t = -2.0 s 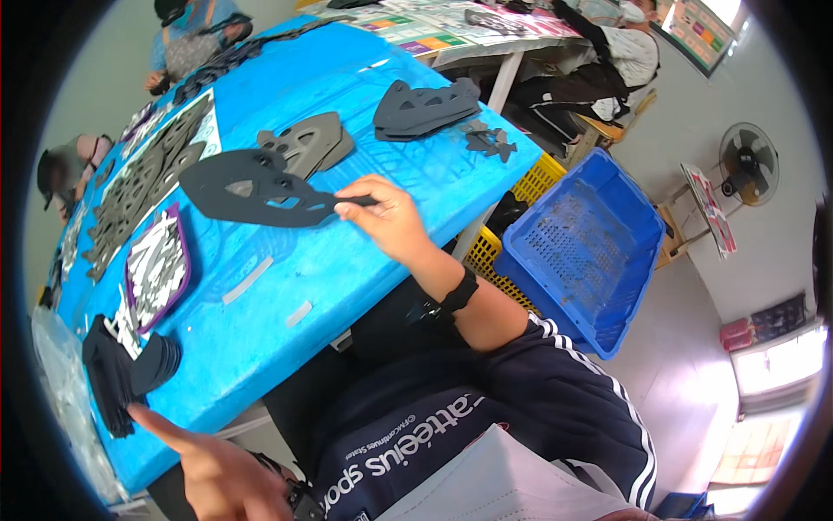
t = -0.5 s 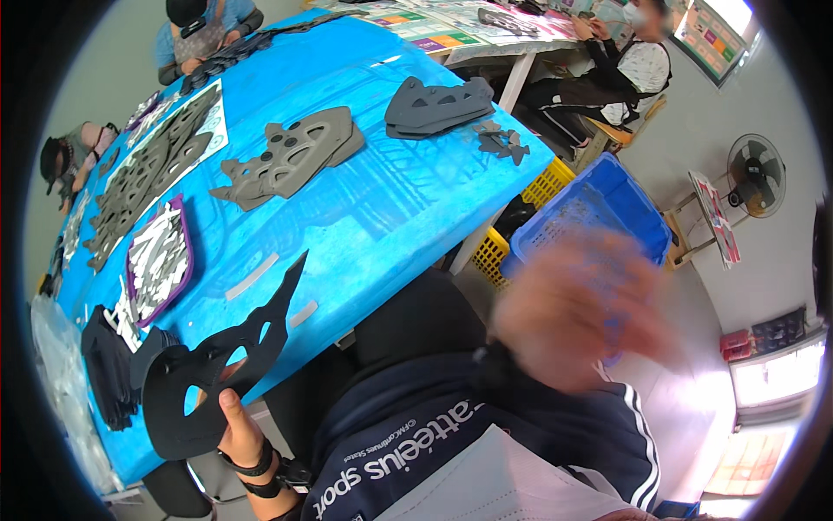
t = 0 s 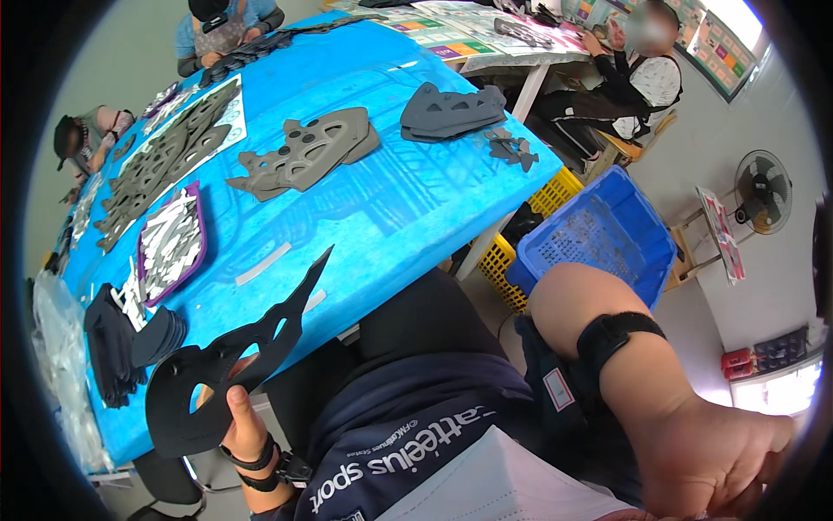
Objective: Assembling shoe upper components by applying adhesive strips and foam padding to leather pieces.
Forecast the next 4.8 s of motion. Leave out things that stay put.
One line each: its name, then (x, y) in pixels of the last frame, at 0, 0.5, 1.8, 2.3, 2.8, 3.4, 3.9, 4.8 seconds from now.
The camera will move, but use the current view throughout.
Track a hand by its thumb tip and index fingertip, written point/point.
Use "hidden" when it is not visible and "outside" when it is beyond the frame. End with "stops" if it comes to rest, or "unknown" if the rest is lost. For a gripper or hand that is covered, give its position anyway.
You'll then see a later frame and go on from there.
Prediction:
dark grey leather shoe panel with cutouts: (226, 370) (228, 366) (235, 324) (269, 280) (272, 308) (281, 317) (285, 317) (254, 300)
left hand: (230, 392)/(222, 360) (234, 389)/(226, 359) (236, 350)/(228, 322) (276, 309)/(270, 307) (280, 331)/(269, 330) (286, 337)/(279, 331) (292, 347)/(275, 345) (263, 319)/(258, 312)

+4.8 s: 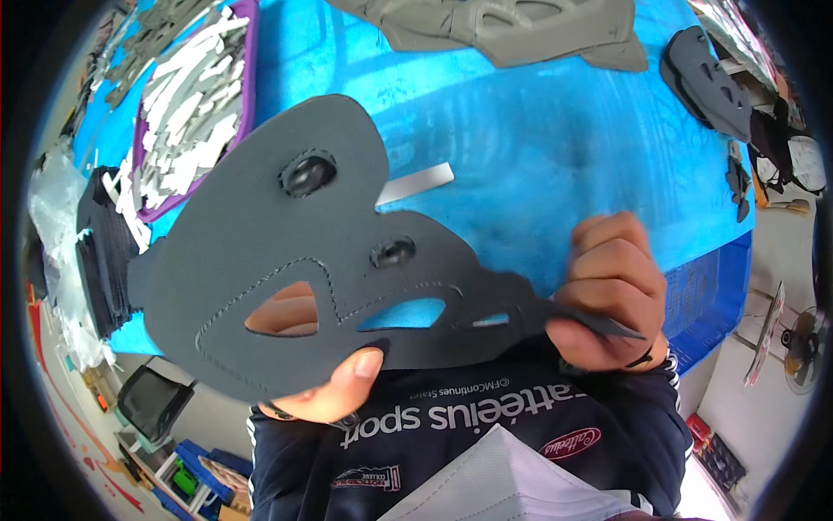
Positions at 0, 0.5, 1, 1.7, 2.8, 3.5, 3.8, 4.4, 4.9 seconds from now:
dark grey leather shoe panel with cutouts: (358, 280) (701, 141) (722, 188) (428, 264) (452, 273) (449, 271) (451, 266) (449, 236) (483, 318)
short white reinforcement strip: (491, 322) (734, 269) (735, 303) (560, 309) (545, 277) (544, 276) (542, 275) (567, 273) (630, 402)
long white reinforcement strip: (410, 185) (385, 195) (434, 226) (472, 290) (472, 290) (472, 290) (472, 290) (472, 264) (513, 378)
left hand: (380, 345)/(367, 320) (371, 246)/(367, 182) (379, 259)/(396, 222) (342, 338)/(320, 332) (352, 315)/(331, 316) (350, 309)/(324, 323) (355, 304)/(316, 326) (338, 277)/(315, 287) (419, 419)/(374, 360)
right hand: (521, 327)/(543, 298) (698, 248)/(693, 222) (711, 299)/(703, 257) (537, 319)/(558, 296) (554, 276)/(570, 279) (556, 274)/(569, 273) (556, 271)/(571, 273) (540, 285)/(560, 264) (488, 385)/(531, 323)

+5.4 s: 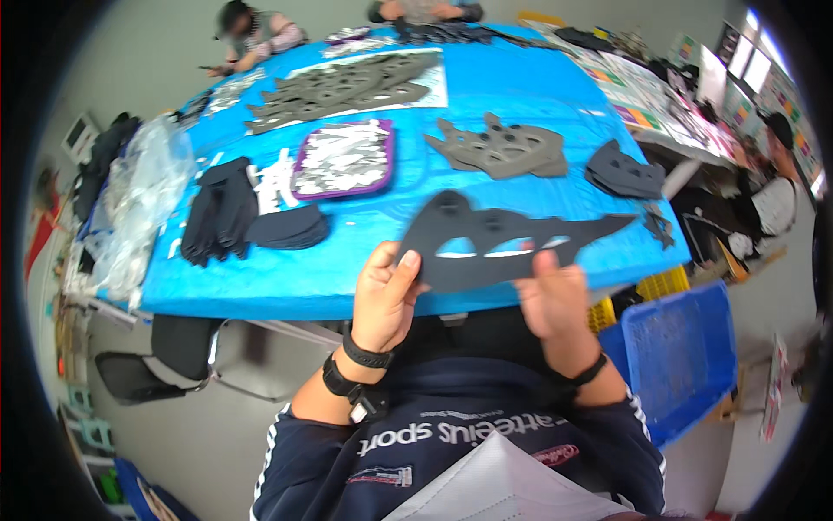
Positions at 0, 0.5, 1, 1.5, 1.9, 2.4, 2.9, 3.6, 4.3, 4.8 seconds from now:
dark grey leather shoe panel with cutouts: (482, 242) (477, 233) (480, 243) (467, 235) (467, 235) (467, 235) (467, 235) (467, 235) (549, 195) (423, 212)
short white reinforcement strip: (556, 242) (436, 244) hidden hidden hidden hidden hidden hidden hidden hidden
long white reinforcement strip: (495, 254) (509, 246) (477, 254) hidden hidden hidden hidden hidden (543, 209) (417, 232)
foam pad with black and white sides: (284, 225) (299, 219) (372, 245) (464, 259) (462, 263) (462, 264) (462, 263) (458, 251) hidden hidden
left hand: (406, 261)/(404, 240) (303, 243)/(306, 204) (365, 292)/(298, 209) (439, 291)/(433, 258) (434, 295)/(431, 257) (429, 292)/(424, 258) (428, 287)/(424, 259) (430, 298)/(454, 249) (459, 267)/(399, 194) (381, 269)/(366, 224)
right hand: (547, 249)/(540, 232) (456, 271)/(461, 247) (497, 284)/(517, 214) (509, 283)/(507, 262) (504, 279)/(503, 261) (506, 280)/(503, 260) (508, 283)/(503, 260) (486, 277)/(478, 251) (538, 235)/(542, 215) (695, 323)/(701, 285)

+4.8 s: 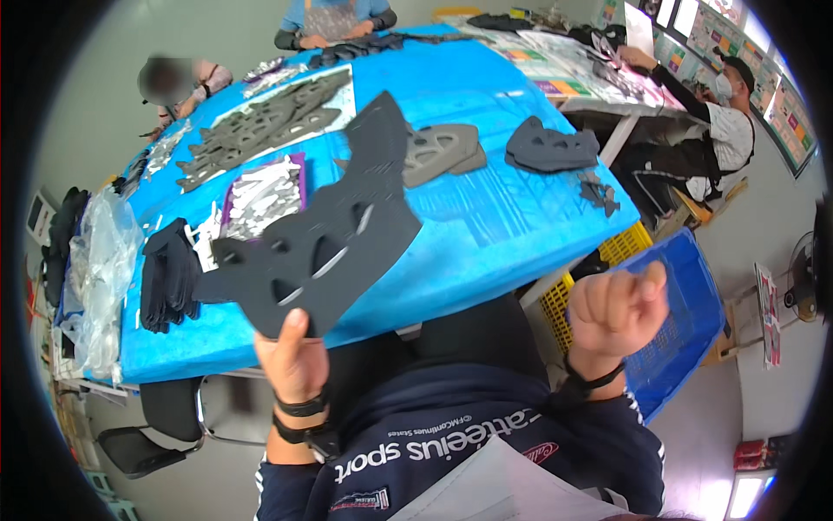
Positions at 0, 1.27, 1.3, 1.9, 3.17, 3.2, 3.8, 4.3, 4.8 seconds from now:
dark grey leather shoe panel with cutouts: (325, 245) (356, 314) (358, 315) (396, 323) (558, 137) stops
long white reinforcement strip: (325, 266) (348, 323) (350, 324) (391, 332) hidden hidden hidden hidden hidden
dark grey leather shoe panel with cutouts: (436, 147) (436, 147) (436, 147) (436, 147) (387, 99) (390, 103) (290, 105) (374, 216) (421, 167)
left hand: (297, 311)/(277, 269) (304, 334)/(301, 304) (304, 335)/(302, 304) (354, 342)/(333, 304) (376, 132)/(373, 128) (376, 135)/(374, 131) (273, 158)/(291, 142) (362, 253)/(361, 243) (257, 224)/(259, 217)
right hand: (649, 297)/(645, 255) (476, 346)/(491, 287) (469, 341)/(491, 263) (418, 341)/(427, 326) (462, 233)/(455, 212) (450, 228)/(443, 207) (473, 139)/(468, 141) (446, 218)/(443, 205) (475, 202)/(473, 191)

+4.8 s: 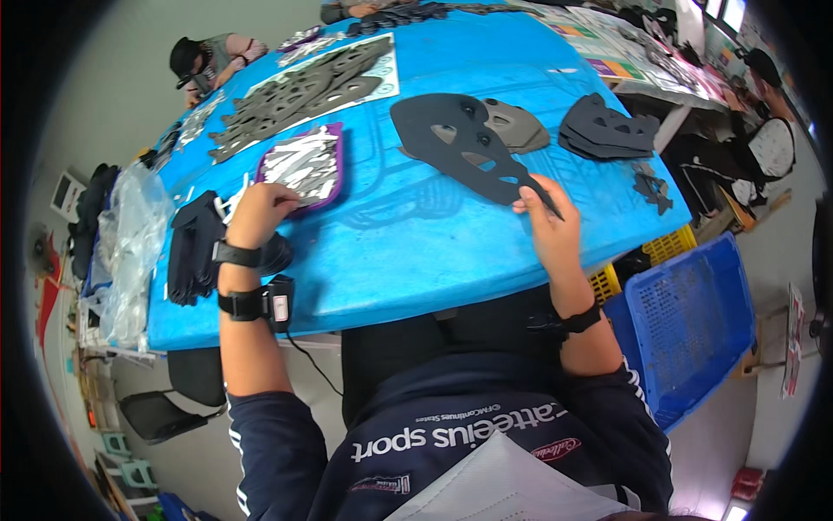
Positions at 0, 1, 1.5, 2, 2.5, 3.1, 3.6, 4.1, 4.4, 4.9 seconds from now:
dark grey leather shoe panel with cutouts: (469, 147) (390, 263) (403, 273) (405, 277) (416, 277) (367, 262) (546, 153) (529, 157) stops
short white reinforcement strip: (299, 199) (395, 247) (453, 276) (453, 276) (455, 278) (448, 266) (583, 185) (573, 186) stops
long white reinforcement strip: hidden hidden hidden hidden hidden hidden hidden hidden (349, 177) (432, 269)
left hand: (290, 201)/(293, 193) (417, 284)/(410, 282) (422, 292)/(424, 274) (422, 302)/(422, 282) (418, 298)/(422, 284) (415, 294)/(407, 273) (300, 177)/(303, 159) (294, 163)/(291, 156) (348, 180)/(332, 144) (420, 273)/(416, 270)
right hand: (524, 189)/(523, 176) (473, 251)/(487, 251) (478, 266)/(497, 261) (480, 267)/(495, 260) (482, 273)/(495, 265) (435, 282)/(438, 271) (576, 190)/(573, 182) (565, 192)/(563, 185) stops

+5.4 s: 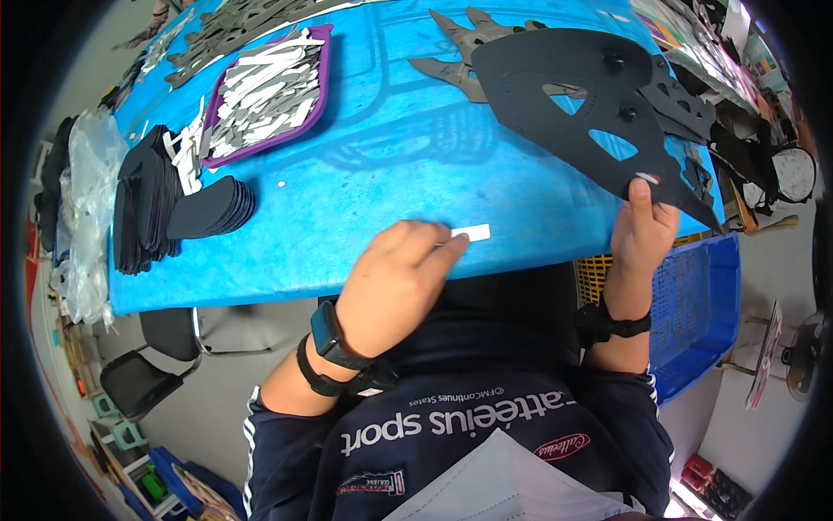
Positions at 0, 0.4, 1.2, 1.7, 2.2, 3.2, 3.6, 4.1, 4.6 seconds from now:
dark grey leather shoe panel with cutouts: (588, 115) (428, 239) (440, 234) (441, 231) (439, 231) (439, 228) (453, 218) (449, 239) (528, 163)
short white reinforcement strip: (647, 178) (570, 236) (522, 224) (517, 221) (514, 222) (521, 224) (568, 207) (566, 221) (481, 185)
long white reinforcement strip: (458, 234) (460, 240) (463, 251) (463, 251) (463, 251) (459, 241) (476, 233) (469, 251) (567, 170)
left hand: (452, 270)/(462, 239) (401, 324)/(387, 242) (380, 265)/(367, 259) (375, 262)/(355, 260) (371, 262)/(353, 261) (380, 255)/(353, 256) (411, 266)/(378, 206) (369, 273)/(338, 204) (204, 208)/(190, 162)
right hand: (633, 185)/(636, 161) (562, 258)/(556, 232) (529, 238)/(533, 226) (538, 231)/(539, 209) (537, 229)/(536, 205) (530, 230)/(542, 218) (493, 251)/(507, 196) (561, 242)/(569, 207) (506, 225)/(512, 211)

